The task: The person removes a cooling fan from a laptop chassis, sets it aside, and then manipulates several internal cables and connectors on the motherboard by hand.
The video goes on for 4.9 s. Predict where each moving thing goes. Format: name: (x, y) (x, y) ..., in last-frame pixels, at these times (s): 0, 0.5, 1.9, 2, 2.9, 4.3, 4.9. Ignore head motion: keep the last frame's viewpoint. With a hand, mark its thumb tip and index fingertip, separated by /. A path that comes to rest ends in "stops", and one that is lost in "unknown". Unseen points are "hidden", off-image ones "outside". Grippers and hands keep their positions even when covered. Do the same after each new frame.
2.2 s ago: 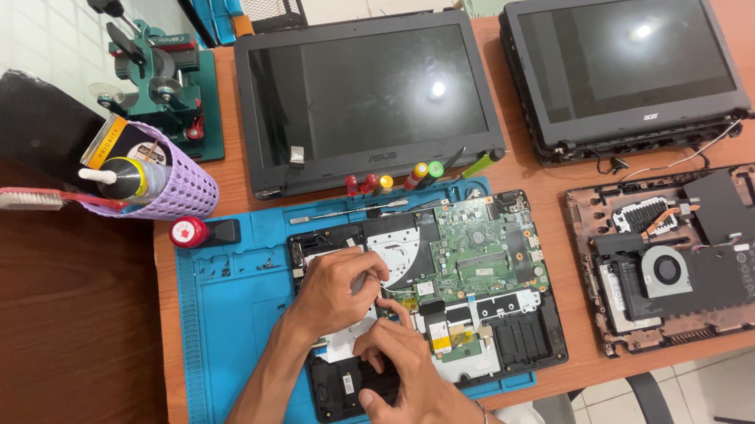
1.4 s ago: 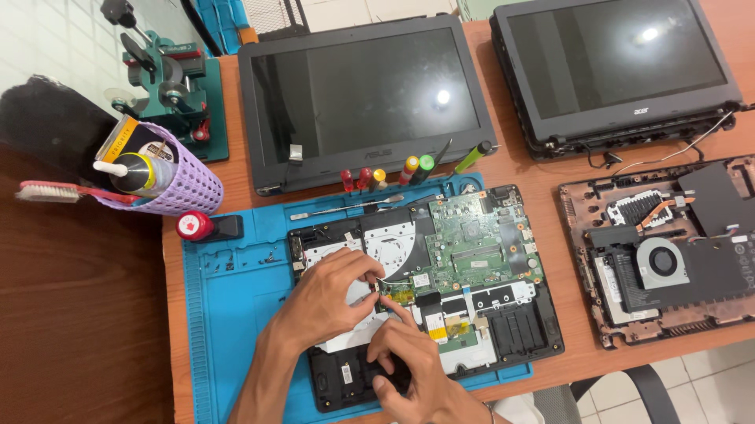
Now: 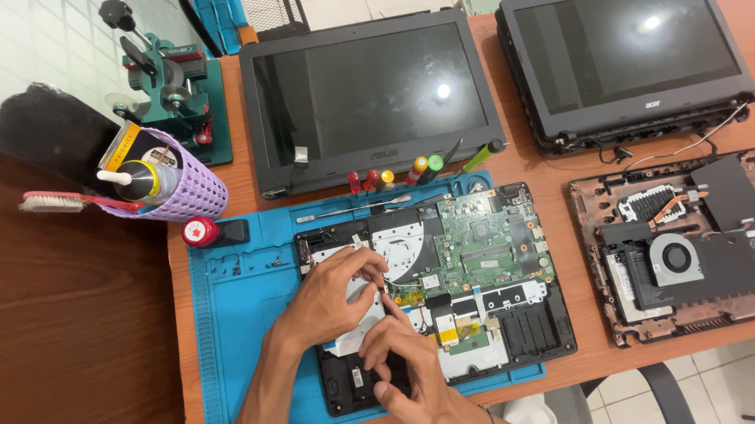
right hand: (387, 389)/(377, 367) (383, 382)/(376, 358) (373, 385)/(369, 356) (373, 386)/(371, 356) (371, 388)/(370, 356) stops

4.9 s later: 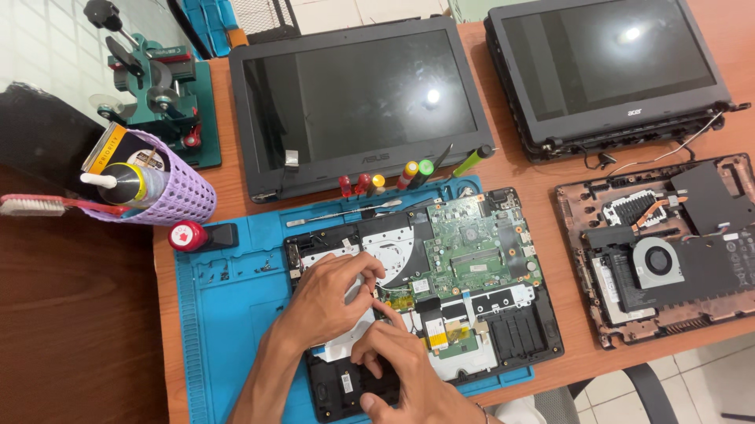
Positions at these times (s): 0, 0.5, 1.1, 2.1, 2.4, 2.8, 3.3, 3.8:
left hand: (368, 287)/(375, 276) (369, 287)/(376, 276) (370, 288)/(377, 276) (359, 277)/(368, 267) (357, 272)/(365, 266) (380, 304)/(369, 286) (388, 301)/(372, 293) (383, 294)/(372, 287)
right hand: (364, 396)/(363, 361) (362, 398)/(358, 363) (369, 392)/(364, 365) (370, 394)/(365, 362) (388, 340)/(391, 337) (400, 302)/(399, 281) (402, 293)/(406, 289) (404, 293)/(407, 288)

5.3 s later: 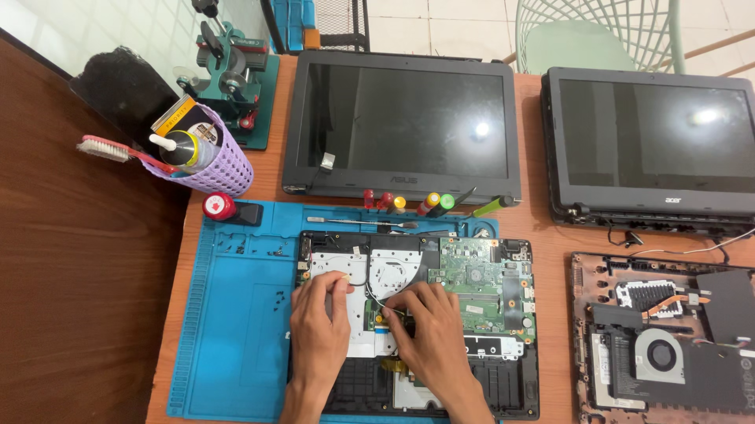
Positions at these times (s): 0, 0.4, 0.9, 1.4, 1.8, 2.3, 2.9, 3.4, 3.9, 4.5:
short black power-jack cable with white tag: (363, 261) (364, 260) (365, 259) (364, 259) (365, 258) (365, 255) (366, 253) (367, 252) (367, 250) (364, 241)
left hand: (344, 284)/(342, 279) (350, 286)/(347, 277) (366, 302)/(360, 285) (360, 288)/(355, 280) (366, 288)/(358, 281) (369, 272)/(364, 266) (368, 267)/(363, 263) (364, 266)/(361, 263) (363, 259)/(358, 256) (362, 239)/(356, 240)

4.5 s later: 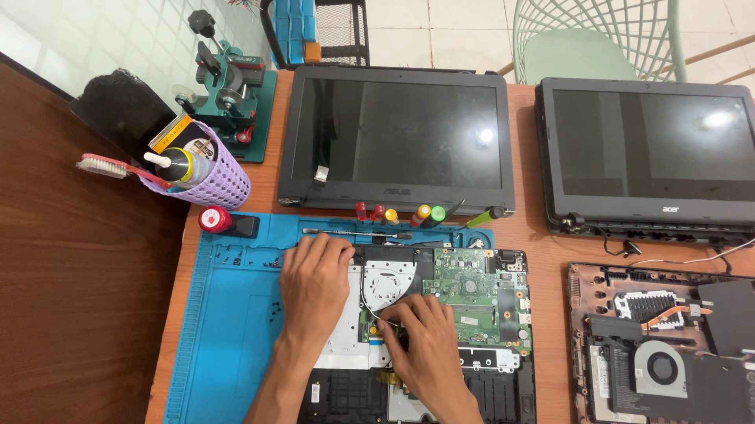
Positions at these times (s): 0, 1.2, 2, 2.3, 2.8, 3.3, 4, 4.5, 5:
short black power-jack cable with white tag: (355, 252) (333, 257) (317, 255) (312, 255) (307, 246) (249, 248) (290, 319) (262, 314) (283, 300)
left hand: (353, 250)/(347, 251) (330, 272)/(328, 272) (323, 271)/(322, 277) (300, 253)/(299, 258) (305, 236)/(302, 238) (250, 244)/(255, 242) (288, 322)/(295, 318) (262, 320)/(265, 314) (292, 308)/(287, 303)
right hand: (382, 325)/(387, 320) (381, 326)/(387, 322) (380, 327)/(387, 322) (379, 326)/(386, 323) (375, 329)/(384, 324) (373, 328)/(380, 323) (344, 333)/(349, 293) (330, 318)/(332, 308) (355, 297)/(355, 288)

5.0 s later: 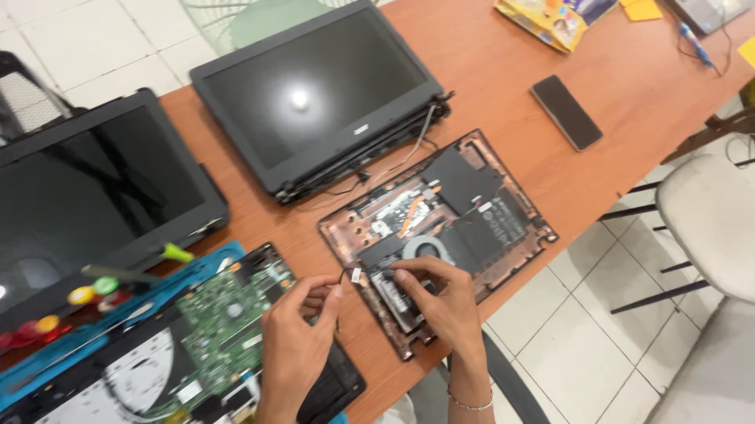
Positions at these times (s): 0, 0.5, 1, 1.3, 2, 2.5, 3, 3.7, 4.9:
short black power-jack cable with white tag: (354, 271) (370, 261) (387, 251) (679, 298) stops
thin white and black antenna wires: (123, 408) (123, 408) (123, 408) (123, 408) (123, 408) (123, 408) (123, 408) (410, 289) (416, 263)
left hand: (338, 288)/(331, 283) (356, 281)/(350, 270) (372, 271)/(366, 257) (370, 270)/(365, 277) (350, 294)/(350, 294) (369, 298)/(369, 286) (388, 298)/(389, 286) (403, 294)/(396, 278) (399, 244)/(396, 238)
right hand: (397, 276)/(396, 267) (405, 258)/(404, 250) (442, 249)/(441, 235) (481, 268)/(484, 267) (482, 289)/(495, 264) (427, 316)/(430, 286) (434, 306)/(436, 299) (422, 313)/(422, 303) (435, 294)/(437, 284)

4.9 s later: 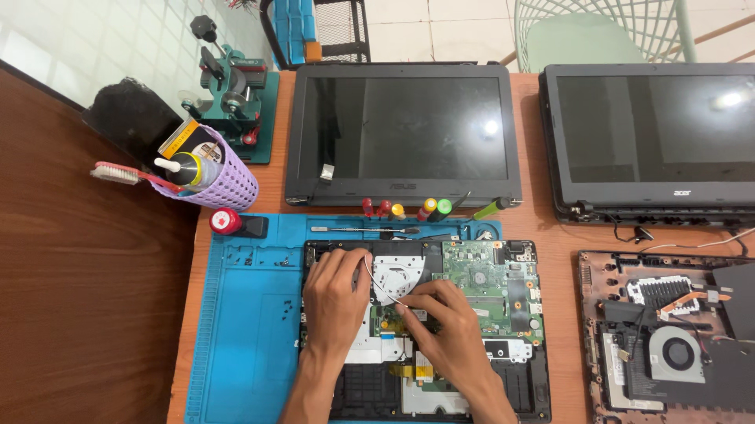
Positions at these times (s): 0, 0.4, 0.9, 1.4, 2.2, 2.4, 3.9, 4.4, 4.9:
thin white and black antenna wires: (375, 280) (379, 280) (368, 283) (363, 296) (355, 287) (359, 291) (281, 260) (342, 283) (350, 282)
left hand: (366, 260)/(363, 254) (364, 257)/(365, 251) (351, 257)/(347, 246) (351, 263)/(346, 246) (345, 269)/(345, 263) (347, 271)/(345, 265) (317, 241)/(313, 235) (293, 244)/(296, 234) (297, 247)/(300, 239)
right hand: (402, 310)/(404, 300) (398, 310)/(400, 301) (395, 312)/(397, 304) (393, 324)/(392, 316) (412, 320)/(416, 315) (408, 326)/(409, 321) (340, 257)/(340, 241) (330, 259)/(332, 247) (343, 260)/(340, 246)

